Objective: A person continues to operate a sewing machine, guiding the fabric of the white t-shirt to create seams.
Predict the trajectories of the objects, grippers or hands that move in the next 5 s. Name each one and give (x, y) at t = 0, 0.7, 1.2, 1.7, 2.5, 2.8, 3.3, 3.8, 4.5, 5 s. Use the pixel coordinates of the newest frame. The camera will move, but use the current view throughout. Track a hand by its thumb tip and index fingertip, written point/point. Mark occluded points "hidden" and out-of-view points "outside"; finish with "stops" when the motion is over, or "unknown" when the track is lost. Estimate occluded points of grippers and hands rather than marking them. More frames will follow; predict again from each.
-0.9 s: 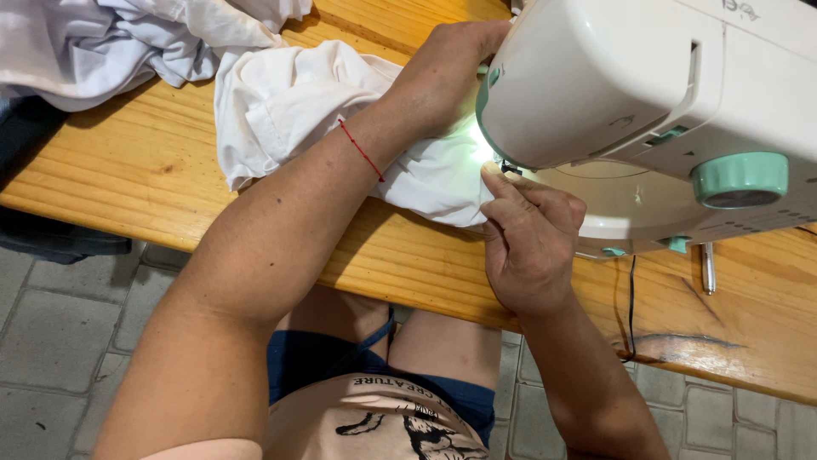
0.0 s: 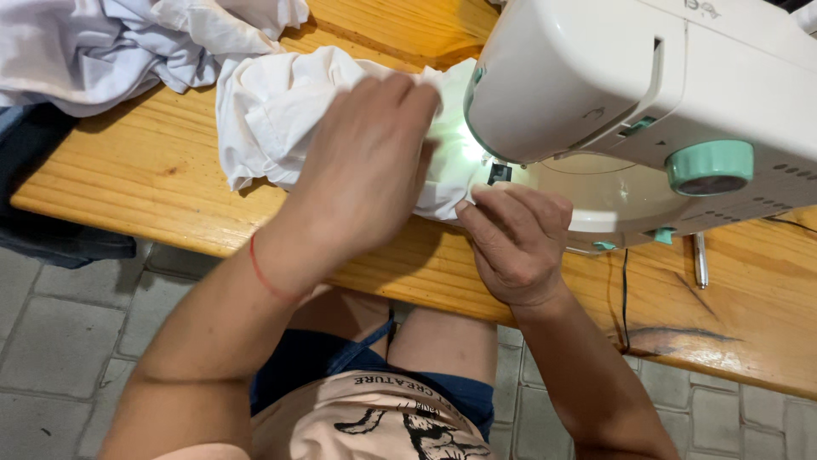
white t-shirt: (325, 128) (337, 124) (339, 116) (340, 115) (340, 115) (340, 119) (345, 122) stops
left hand: (425, 140)/(421, 128) (471, 218)/(458, 185) (447, 253)/(480, 175) (451, 253)/(481, 180) (444, 243)/(482, 171) (471, 225)/(479, 176) (474, 194)/(476, 188) (474, 199)/(468, 200) (476, 204)/(464, 202) (477, 205)/(467, 203)
right hand: (478, 206)/(459, 205) (486, 217)/(474, 221) (485, 214)/(472, 213) (498, 222)/(499, 218) (638, 258)/(654, 238) (639, 255)/(655, 238) stops

